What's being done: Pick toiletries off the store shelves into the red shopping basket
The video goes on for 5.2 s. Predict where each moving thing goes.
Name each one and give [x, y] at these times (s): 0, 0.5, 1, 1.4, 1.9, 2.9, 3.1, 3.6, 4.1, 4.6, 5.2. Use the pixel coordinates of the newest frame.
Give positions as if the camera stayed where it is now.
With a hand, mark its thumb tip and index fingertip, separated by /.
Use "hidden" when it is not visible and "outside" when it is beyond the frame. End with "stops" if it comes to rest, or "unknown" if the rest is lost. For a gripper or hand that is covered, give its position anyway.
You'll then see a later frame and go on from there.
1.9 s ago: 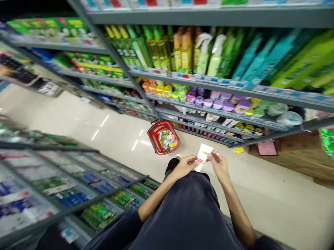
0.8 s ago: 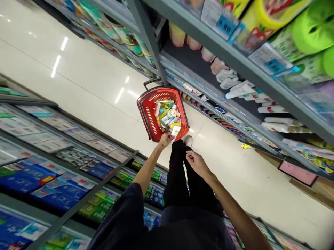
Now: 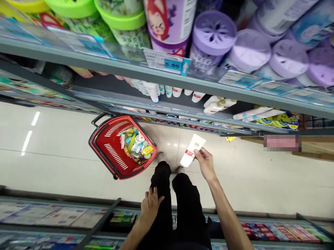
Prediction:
white tube with red label: [192, 151] [204, 136] [192, 132] [199, 114] [198, 101] stops
right hand: [193, 147]/[191, 147] [206, 135]/[205, 133] [193, 136]/[195, 129] [200, 122]/[204, 113] [204, 96]/[201, 95] [207, 95]/[202, 91] [208, 96]/[202, 91] [209, 108]/[208, 99] [202, 121]/[202, 117] [187, 112]/[186, 109] [189, 113]/[187, 110]

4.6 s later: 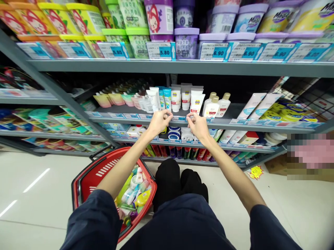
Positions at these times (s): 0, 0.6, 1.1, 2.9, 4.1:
left hand: [173, 116]/[173, 118] [175, 116]/[175, 119] [179, 115]/[179, 117] [132, 178]/[130, 182] [180, 100]/[182, 97]
right hand: [187, 117]/[186, 117] [189, 116]/[187, 118] [194, 116]/[193, 118] [198, 195]/[198, 193] [188, 93]/[188, 91]

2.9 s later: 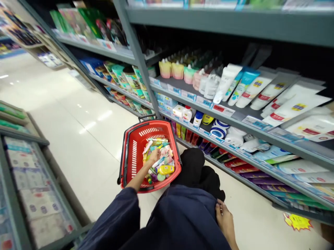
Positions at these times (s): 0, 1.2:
left hand: [163, 151]/[161, 153] [296, 99]/[295, 95]
right hand: [217, 203]/[216, 199] [329, 92]/[323, 88]

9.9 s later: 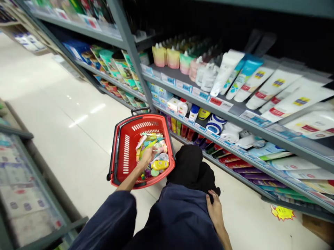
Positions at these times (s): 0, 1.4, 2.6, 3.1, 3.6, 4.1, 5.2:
red shopping basket: [142, 151] [125, 168] [104, 163] [105, 153] [106, 140] stops
green and pink spout pouch: hidden [224, 185] [175, 132] [167, 103] [169, 122] [161, 107] [179, 65]
left hand: [158, 151]/[157, 153] [108, 190]/[99, 199] [79, 159]/[72, 165] unknown
right hand: [207, 194]/[207, 191] [238, 219]/[229, 188] [172, 135]/[177, 134] [161, 99]/[167, 104] [160, 123]/[171, 118] [152, 109]/[163, 105] [183, 62]/[187, 63]

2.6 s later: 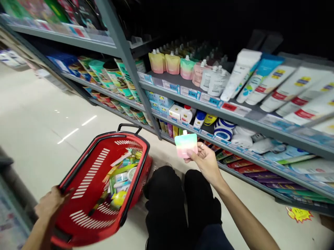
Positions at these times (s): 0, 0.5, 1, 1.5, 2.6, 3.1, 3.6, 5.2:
red shopping basket: [102, 187] [96, 184] [87, 179] stops
green and pink spout pouch: [186, 145] [171, 110] [177, 134] [167, 120] [180, 70] stops
right hand: [187, 152]/[189, 148] [167, 110]/[173, 114] [170, 138]/[180, 131] [161, 125]/[171, 117] [185, 66]/[189, 68] [188, 65]/[193, 65] [185, 51]/[190, 57] [183, 184]/[189, 181]

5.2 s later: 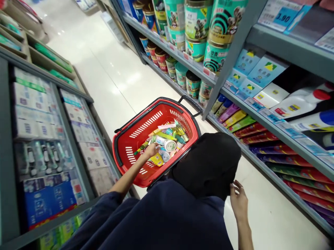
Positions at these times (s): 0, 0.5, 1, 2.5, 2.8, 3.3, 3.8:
white spout pouch: hidden hidden hidden [213, 151] [251, 185] outside outside
left hand: [160, 147]/[159, 148] [152, 144]/[151, 143] [154, 155]/[153, 151] [246, 143]/[240, 152] [296, 189]/[279, 177] outside outside
right hand: [232, 183]/[234, 180] [229, 180]/[231, 180] [229, 180]/[232, 181] [283, 176]/[264, 150] [325, 213]/[286, 185] unknown

